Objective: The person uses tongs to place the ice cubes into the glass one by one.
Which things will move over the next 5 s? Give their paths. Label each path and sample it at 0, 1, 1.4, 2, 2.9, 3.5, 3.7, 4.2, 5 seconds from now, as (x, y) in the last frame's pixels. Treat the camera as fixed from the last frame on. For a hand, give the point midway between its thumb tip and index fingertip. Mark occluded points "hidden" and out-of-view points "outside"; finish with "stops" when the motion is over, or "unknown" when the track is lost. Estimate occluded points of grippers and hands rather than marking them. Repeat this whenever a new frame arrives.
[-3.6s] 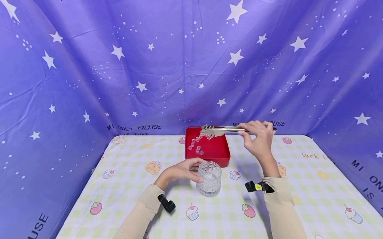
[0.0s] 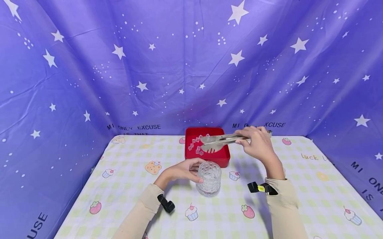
metal tongs: (232, 138) (227, 140) (227, 143) (226, 145) (226, 146) (227, 146) (227, 146) (228, 146) (229, 144)
right hand: (241, 137) (231, 140) (231, 144) (231, 146) (231, 146) (231, 146) stops

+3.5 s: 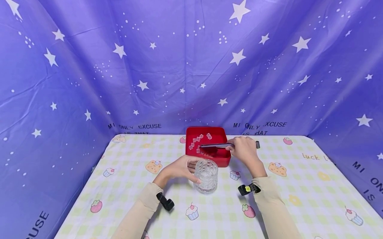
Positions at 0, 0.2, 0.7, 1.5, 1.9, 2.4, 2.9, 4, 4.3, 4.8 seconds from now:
metal tongs: (227, 145) (227, 145) (229, 145) (230, 143) (231, 141) (234, 137) (237, 132) (237, 135) (238, 138) (237, 141)
small clear ice cube: (202, 153) (202, 153) (203, 153) (204, 151) (203, 147) (205, 139) (207, 133) (206, 140) (207, 148) (207, 156)
right hand: (232, 146) (232, 146) (233, 145) (234, 144) (236, 141) (241, 136) (246, 132) (248, 134) (248, 137) (246, 140)

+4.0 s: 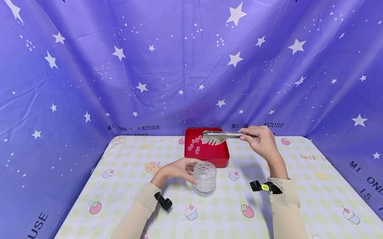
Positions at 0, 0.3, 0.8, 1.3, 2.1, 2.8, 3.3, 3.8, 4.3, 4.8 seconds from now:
metal tongs: (235, 135) (236, 138) (235, 141) (232, 146) (230, 148) (230, 149) (229, 149) (231, 141) (233, 134) (228, 136)
small clear ice cube: (204, 141) (205, 148) (205, 156) (204, 161) hidden hidden hidden hidden hidden hidden
right hand: (245, 134) (246, 137) (244, 140) (240, 145) (237, 149) (237, 149) (237, 149) (238, 140) (240, 133) (233, 134)

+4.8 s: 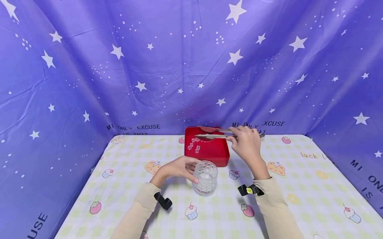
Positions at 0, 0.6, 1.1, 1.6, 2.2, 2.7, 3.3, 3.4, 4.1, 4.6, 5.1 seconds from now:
metal tongs: (228, 135) (226, 138) (225, 142) (224, 144) (225, 145) (225, 144) (229, 140) (230, 139) (232, 137) (234, 132) (237, 127)
small clear ice cube: (197, 148) (197, 148) (197, 148) (197, 148) (198, 148) (199, 147) (201, 140) (201, 138) (203, 134) (204, 125) (206, 121)
right hand: (233, 133) (230, 138) (228, 142) (228, 145) (228, 146) (229, 145) (234, 140) (235, 139) (237, 136) (241, 131) (247, 128)

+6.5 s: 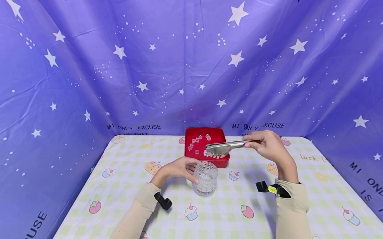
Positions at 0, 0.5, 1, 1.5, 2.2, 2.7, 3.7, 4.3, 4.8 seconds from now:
metal tongs: (239, 144) (239, 146) (238, 147) (237, 145) (235, 136) (230, 135) (225, 141) (224, 144) (224, 145)
right hand: (249, 142) (249, 145) (248, 146) (247, 143) (242, 136) (236, 135) (230, 141) (228, 144) (228, 144)

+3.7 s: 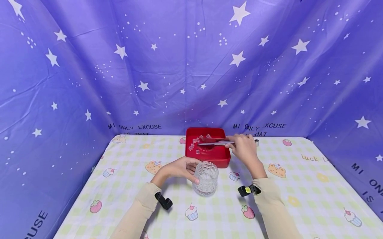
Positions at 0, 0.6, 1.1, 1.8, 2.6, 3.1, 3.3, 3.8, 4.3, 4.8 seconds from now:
metal tongs: (226, 141) (225, 144) (225, 145) (227, 144) (232, 141) (234, 136) (235, 133) (237, 128) (241, 129) (244, 132)
small clear ice cube: (197, 152) (197, 152) (198, 152) (200, 150) (203, 144) (203, 135) (204, 131) (204, 124) (204, 132) (207, 137)
right hand: (231, 141) (229, 144) (229, 145) (231, 143) (237, 139) (241, 134) (242, 131) (246, 126) (250, 127) (254, 130)

